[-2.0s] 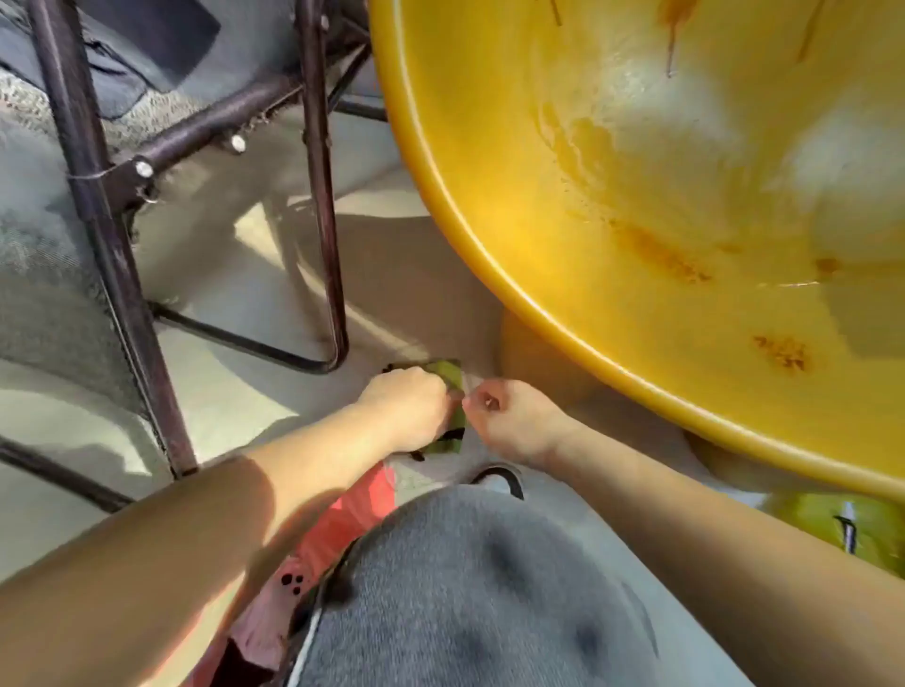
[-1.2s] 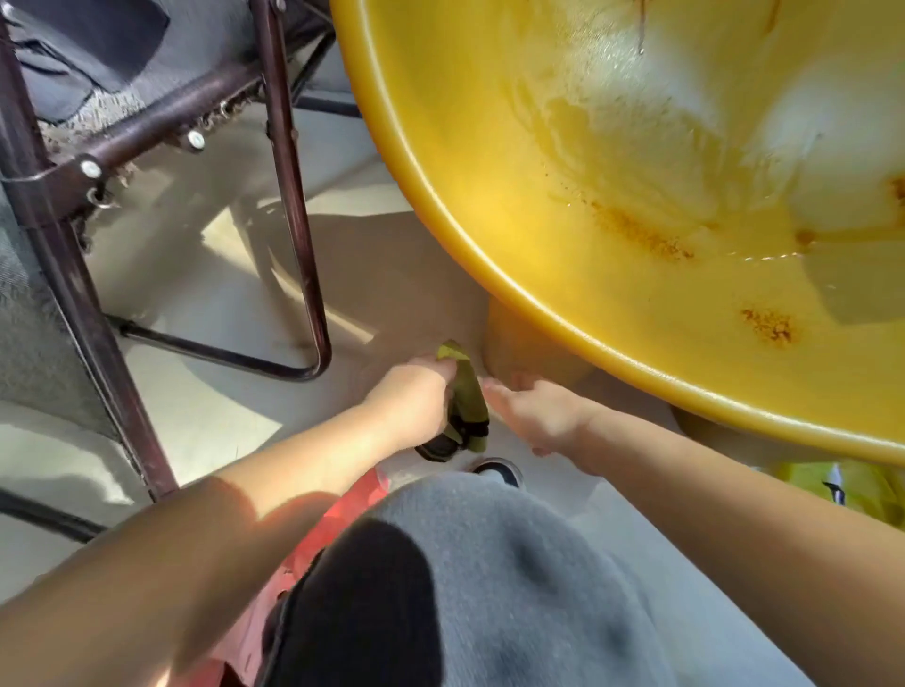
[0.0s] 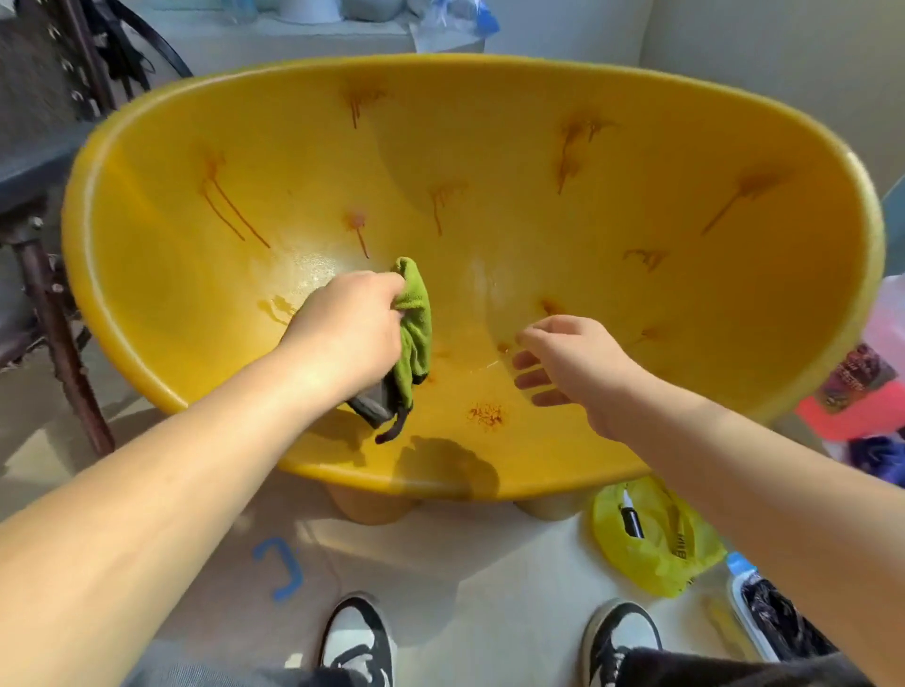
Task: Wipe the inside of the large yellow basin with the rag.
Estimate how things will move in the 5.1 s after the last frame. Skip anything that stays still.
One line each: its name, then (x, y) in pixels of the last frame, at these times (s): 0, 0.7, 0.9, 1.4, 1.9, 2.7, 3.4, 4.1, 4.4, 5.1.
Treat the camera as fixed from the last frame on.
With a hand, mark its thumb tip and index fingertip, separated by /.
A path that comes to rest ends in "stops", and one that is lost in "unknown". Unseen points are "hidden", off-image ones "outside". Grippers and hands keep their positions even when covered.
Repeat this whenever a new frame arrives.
green rag with dark trim: (400, 347) (477, 408) (463, 377) (495, 400) (431, 373) (519, 357) (632, 353) (626, 356) (552, 293) (615, 361)
left hand: (391, 304)/(392, 320) (505, 415)/(497, 373) (515, 397)/(504, 362) (521, 432)/(528, 402) (435, 393)/(448, 366) (551, 372)/(554, 356) (632, 363)/(651, 339) (619, 383)/(645, 354) (550, 313)/(561, 285) (621, 379)/(645, 352)
right hand: (526, 335)/(515, 342) (550, 422)/(559, 432) (551, 427)/(560, 441) (557, 421)/(554, 419) (487, 402)/(482, 388) (688, 369)/(705, 378) (736, 364)/(742, 380) (682, 351)/(703, 369) (662, 360)/(687, 371) (737, 325)/(753, 322)

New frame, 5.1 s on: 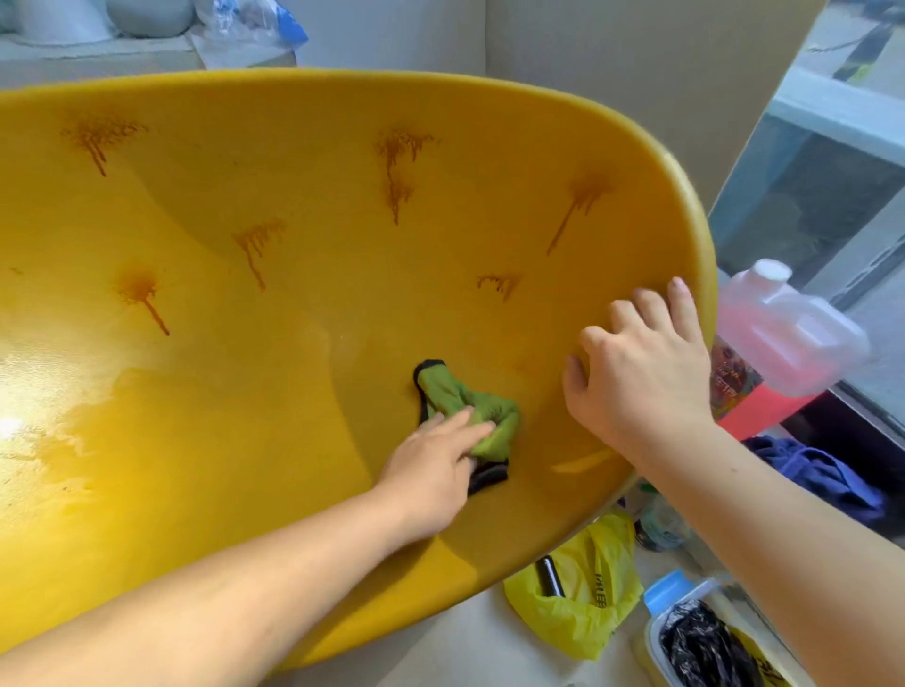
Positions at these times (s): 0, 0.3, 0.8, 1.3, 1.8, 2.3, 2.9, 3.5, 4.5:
green rag with dark trim: (470, 419) (518, 348) (556, 350) (557, 309) (594, 277) (570, 258) (580, 357) (444, 416) (427, 170)
left hand: (479, 441)/(502, 402) (517, 362)/(534, 323) (554, 364)/(581, 318) (549, 333)/(579, 283) (600, 306)/(627, 247) (603, 275)/(590, 229) (579, 393)/(603, 334) (435, 433)/(463, 394) (411, 196)/(450, 174)
right hand: (585, 364)/(604, 354) (644, 300)/(715, 211) (648, 258)/(704, 217) (638, 262)/(708, 209) (670, 251)/(708, 207) (683, 239)/(711, 203) (671, 244)/(712, 206) (587, 332)/(583, 318) (487, 171)/(492, 117)

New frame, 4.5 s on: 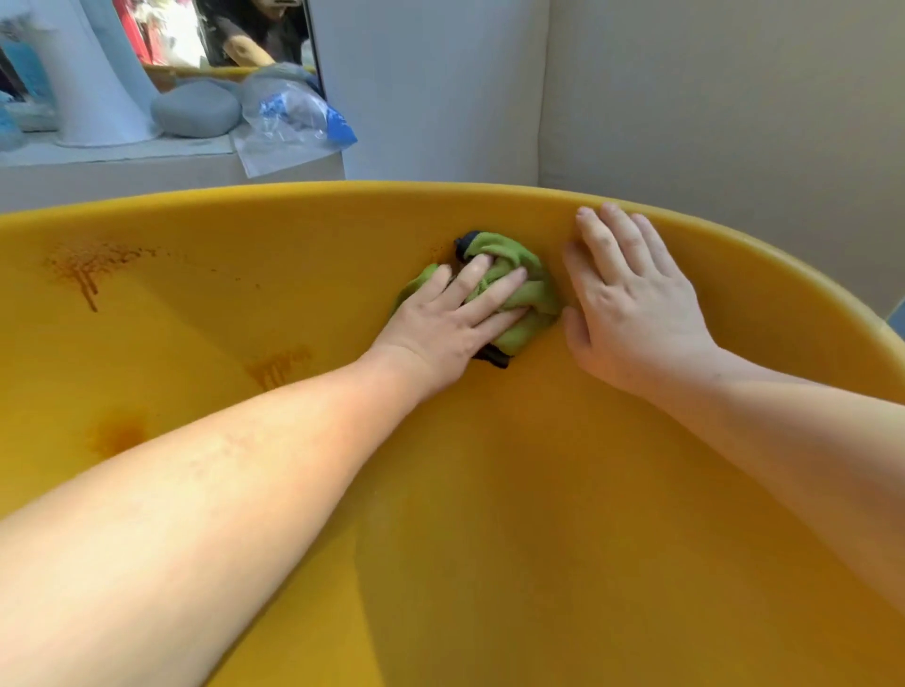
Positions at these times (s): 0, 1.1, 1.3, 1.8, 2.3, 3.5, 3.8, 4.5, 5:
green rag with dark trim: (495, 295) (453, 346) (415, 279) (354, 321) (259, 387) (166, 505) (132, 424) (118, 290) (91, 322)
left hand: (473, 325)/(523, 300) (420, 348)/(461, 329) (402, 322)/(447, 285) (339, 357)/(370, 336) (225, 409)/(279, 378) (158, 551)/(205, 493) (118, 473)/(171, 423) (91, 329)/(115, 284) (63, 346)/(106, 309)
right hand: (576, 305)/(583, 240) (565, 297)/(598, 185) (552, 306)/(582, 202) (418, 421)/(420, 335) (390, 474)/(400, 360) (222, 547)/(223, 442) (233, 547)/(238, 413) (265, 397)/(277, 315) (215, 466)/(224, 398)

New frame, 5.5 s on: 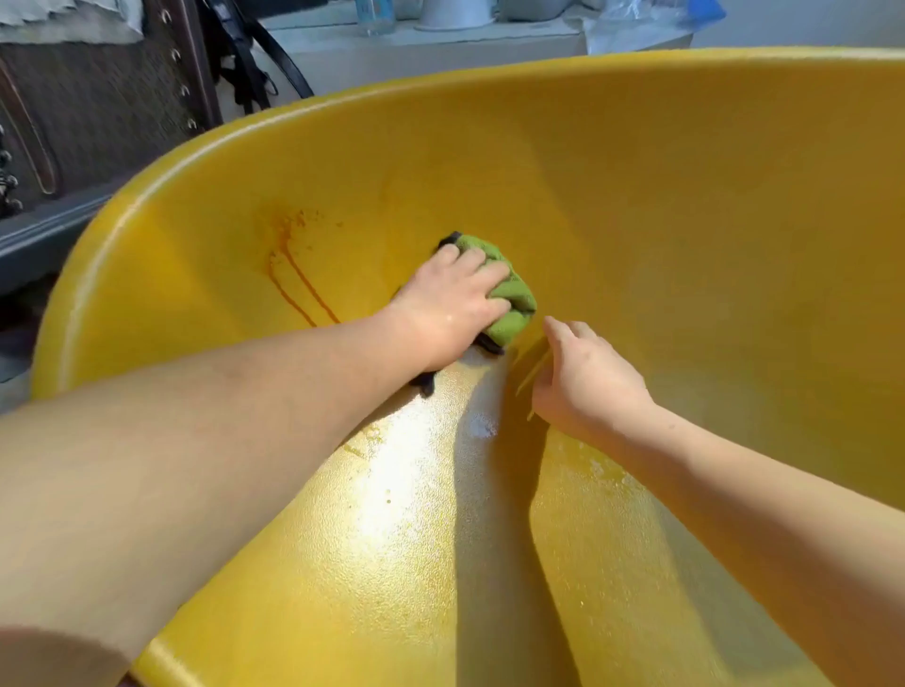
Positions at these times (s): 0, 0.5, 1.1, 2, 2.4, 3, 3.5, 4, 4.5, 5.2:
green rag with dark trim: (492, 295) (394, 313) (331, 389) (480, 650) (440, 526) (367, 504) (284, 342) (393, 160) (481, 511) (599, 605)
left hand: (469, 317)/(498, 295) (381, 343)/(391, 331) (314, 383)/(325, 360) (438, 579)/(464, 524) (326, 504)/(364, 457) (284, 506)/(317, 455) (238, 458)/(270, 418) (319, 446)/(348, 404) (373, 463)/(400, 429) (490, 534)/(504, 500)
right hand: (547, 373)/(543, 338) (443, 447)/(445, 418) (430, 521)/(421, 510) (497, 598)/(488, 520) (381, 576)/(416, 480) (329, 535)/(364, 478) (264, 357)/(299, 315) (421, 229)/(395, 183) (443, 496)/(469, 459) (572, 554)/(598, 521)

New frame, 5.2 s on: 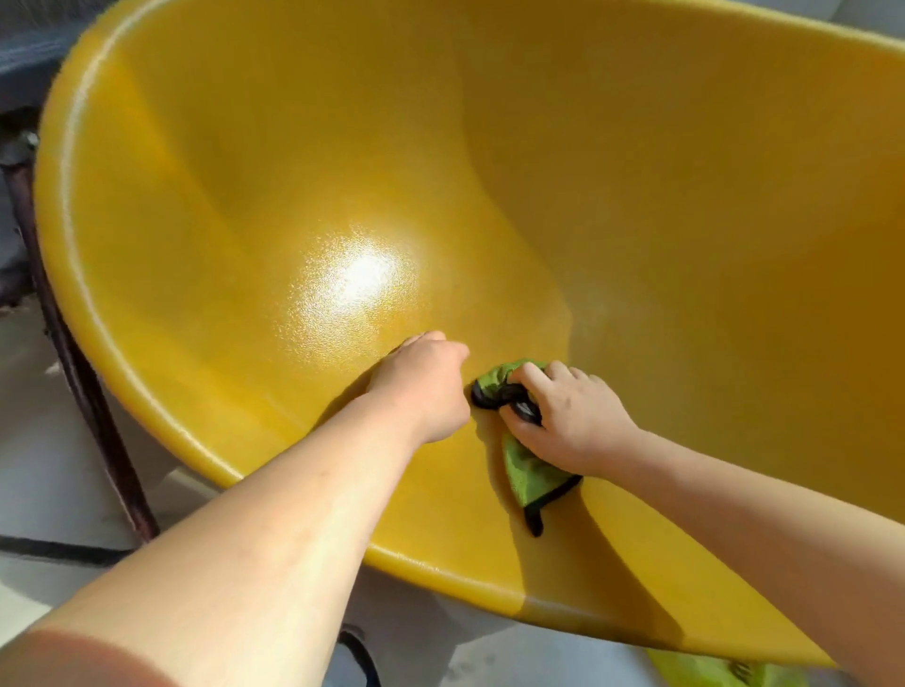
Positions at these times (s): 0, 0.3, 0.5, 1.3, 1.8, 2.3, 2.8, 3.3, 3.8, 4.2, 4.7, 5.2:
green rag with dark trim: (526, 439) (538, 441) (567, 431) (604, 329) (640, 481) outside (781, 483) (480, 473) (442, 503) (340, 442) (233, 428) (118, 22)
left hand: (446, 383)/(456, 363) (505, 410)/(514, 366) (574, 452)/(556, 369) (583, 340)/(609, 302) (660, 458)/(648, 418) outside (787, 491)/(748, 451) (492, 465)/(467, 417) (415, 460)/(423, 407) (250, 354)/(272, 324) (102, 311)/(109, 207) (29, 111)/(47, 58)
right hand: (508, 403)/(529, 383) (503, 419)/(526, 380) (642, 413)/(634, 379) (734, 399)/(722, 404) (795, 439)/(785, 436) outside (896, 464)/(859, 457) (599, 431)/(588, 429) (418, 509)/(443, 415) (299, 424)/(347, 409) (184, 478)/(266, 401) (95, 72)/outside

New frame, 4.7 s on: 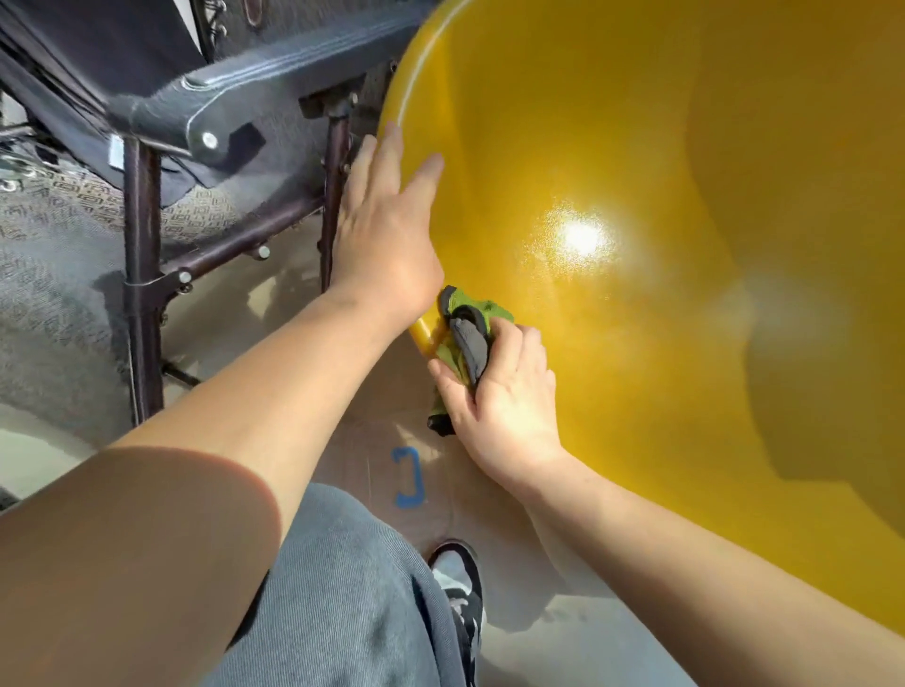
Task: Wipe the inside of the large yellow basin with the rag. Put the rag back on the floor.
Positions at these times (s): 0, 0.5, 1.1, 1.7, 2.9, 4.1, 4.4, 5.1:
green rag with dark trim: (467, 340) (454, 9) outside outside outside (817, 468) (670, 523) (522, 236)
left hand: (403, 231)/(426, 153) (396, 77)/(409, 38) (570, 63)/(602, 10) (824, 123)/(845, 77) (900, 455)/outside (835, 539)/(813, 486) (723, 560)/(685, 485) (546, 315)/(521, 271)
right hand: (434, 367)/(489, 326) (431, 49)/outside outside outside (895, 503)/(904, 431) outside/(887, 458) (890, 540)/(853, 515) (680, 383)/(659, 384)

